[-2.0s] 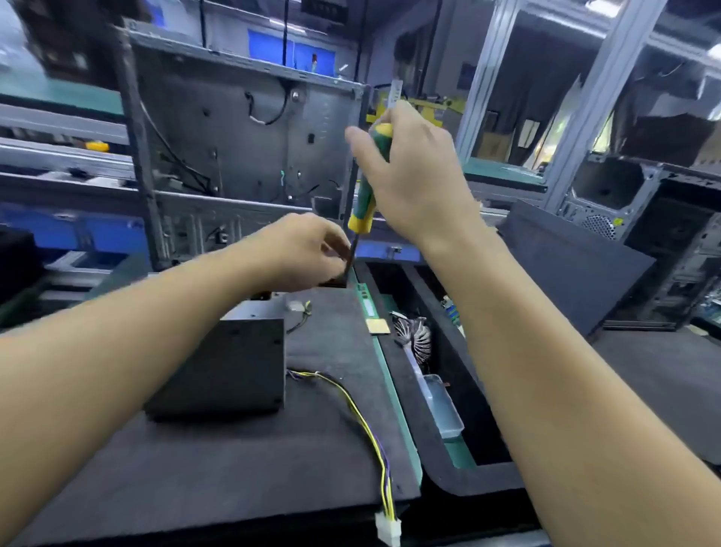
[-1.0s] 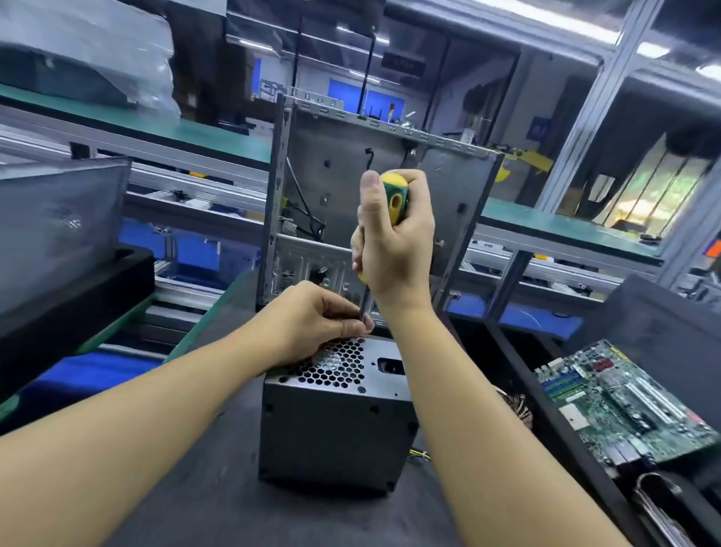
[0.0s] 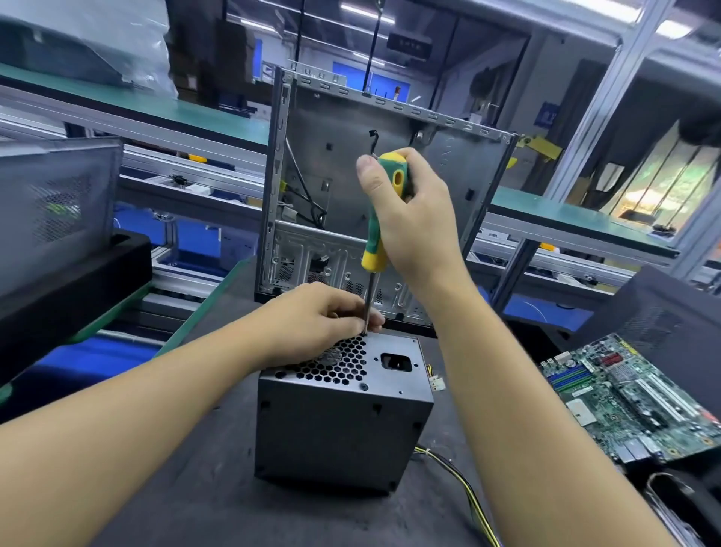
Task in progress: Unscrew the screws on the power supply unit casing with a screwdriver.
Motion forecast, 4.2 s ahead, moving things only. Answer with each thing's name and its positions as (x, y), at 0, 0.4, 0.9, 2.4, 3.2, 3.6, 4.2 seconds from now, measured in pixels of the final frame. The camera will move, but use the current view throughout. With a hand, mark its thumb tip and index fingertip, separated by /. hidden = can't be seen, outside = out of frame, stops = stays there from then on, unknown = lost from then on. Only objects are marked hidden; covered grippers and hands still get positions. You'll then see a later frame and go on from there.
green and yellow screwdriver: (377, 235) (377, 237) (386, 236) (394, 221) (386, 229) stops
left hand: (362, 322)/(386, 325) (317, 307)/(318, 326) (323, 303)/(325, 308) (381, 292)/(394, 291) (374, 296)/(386, 300) (383, 298)/(388, 300) (379, 299)/(379, 302)
right hand: (366, 158)/(380, 192) (361, 175)/(377, 181) (374, 173)/(382, 189) (371, 188)/(411, 184) (403, 181)/(391, 181) (397, 173)/(401, 152) (378, 175)/(383, 159)

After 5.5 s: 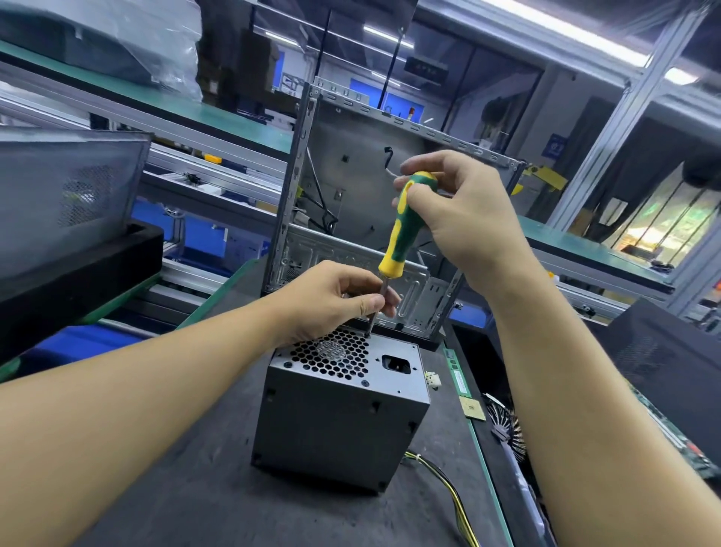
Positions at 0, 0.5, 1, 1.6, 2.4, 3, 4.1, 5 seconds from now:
left hand: (381, 299)/(394, 301) (384, 304)/(381, 307) (387, 303)/(386, 303) (389, 303)/(386, 303) (382, 302)/(390, 308) (382, 303)/(394, 304) (379, 302)/(384, 302) (393, 307)/(379, 316)
right hand: (409, 191)/(401, 173) (392, 191)/(391, 158) (395, 191)/(399, 158) (402, 184)/(398, 165) (397, 168)/(401, 179) (407, 181)/(420, 166) (389, 174)/(391, 171) (397, 173)/(415, 171)

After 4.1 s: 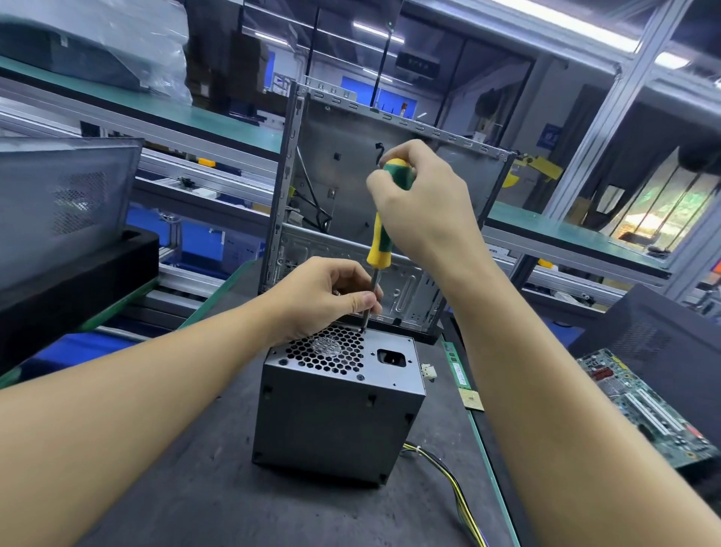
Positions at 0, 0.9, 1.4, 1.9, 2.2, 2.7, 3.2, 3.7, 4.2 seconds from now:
left hand: (373, 298)/(377, 297) (386, 302)/(373, 311) (385, 304)/(364, 307) (382, 299)/(379, 300) (379, 302)/(379, 306) (385, 308)/(368, 309) (379, 308)/(376, 309) (385, 313)/(361, 307) (385, 315)/(364, 306)
right hand: (376, 168)/(378, 166) (384, 168)/(401, 165) (381, 168)/(387, 159) (390, 171)/(383, 156) (372, 161)/(380, 175) (374, 174)/(381, 175) (378, 159)/(381, 174) (371, 162)/(386, 173) (381, 175)/(392, 163)

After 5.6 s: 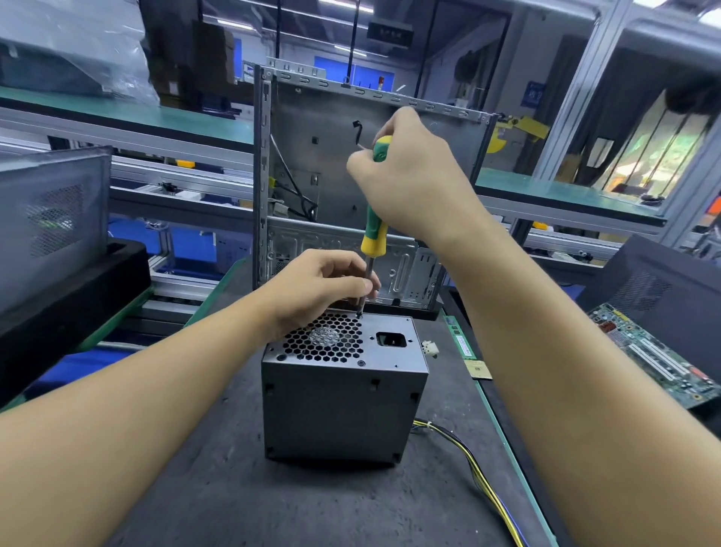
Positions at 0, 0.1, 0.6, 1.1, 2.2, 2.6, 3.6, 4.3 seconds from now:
green and yellow screwdriver: (376, 221) (377, 221) (375, 219) (378, 221) (436, 223) (409, 232) (392, 225) (391, 239)
left hand: (370, 289)/(371, 294) (368, 288)/(377, 294) (372, 282)/(375, 286) (355, 307)/(373, 303) (351, 316)/(368, 322) (356, 306)/(367, 314) (338, 283)/(361, 289) (363, 349)/(364, 354)
right hand: (359, 146)/(376, 145) (362, 146)/(381, 146) (362, 152)/(384, 148) (363, 153)/(377, 149) (435, 145)/(454, 133) (409, 163)/(427, 152) (374, 161)/(398, 148) (379, 168)/(396, 157)

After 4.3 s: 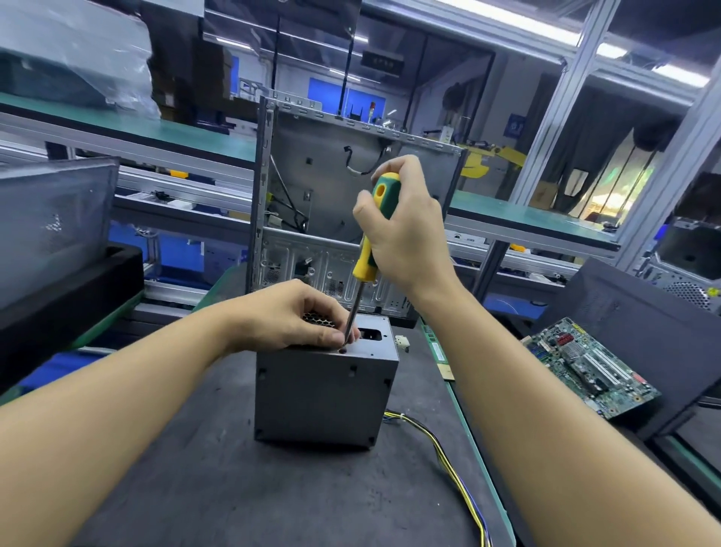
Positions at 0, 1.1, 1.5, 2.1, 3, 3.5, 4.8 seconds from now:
green and yellow screwdriver: (371, 248) (355, 258) (359, 252) (356, 246) (364, 246) stops
left hand: (345, 341)/(346, 345) (335, 309)/(344, 319) (317, 306)/(319, 318) (321, 306)/(324, 317) (330, 300)/(324, 315) (331, 300)/(324, 312) (334, 302)/(326, 318)
right hand: (363, 191)/(376, 183) (308, 188)/(365, 196) (341, 208)/(346, 209) (342, 200)/(360, 219) (328, 169)/(370, 213) (329, 169)/(378, 216) (342, 183)/(353, 207)

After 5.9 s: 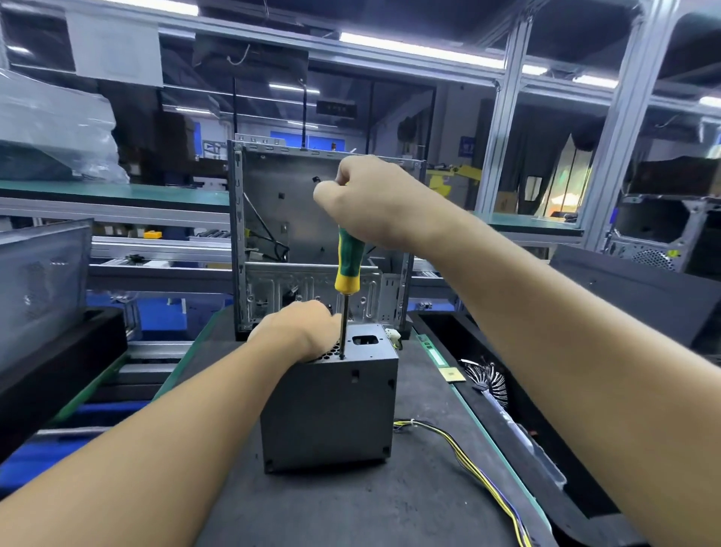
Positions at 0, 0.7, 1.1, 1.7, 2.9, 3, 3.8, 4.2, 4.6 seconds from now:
left hand: (325, 310)/(318, 330) (327, 314)/(318, 333) (326, 312)/(319, 335) (333, 313)/(322, 337) (335, 357)/(343, 356) (335, 359)/(342, 356) (335, 356)/(349, 356) (338, 365)/(341, 359) (337, 360)/(350, 352)
right hand: (321, 183)/(337, 202) (299, 173)/(323, 200) (303, 184)/(330, 206) (313, 184)/(326, 204) (317, 205)/(327, 205) (302, 195)/(327, 203) (304, 194)/(321, 195) (317, 191)/(325, 200) (300, 186)/(311, 196)

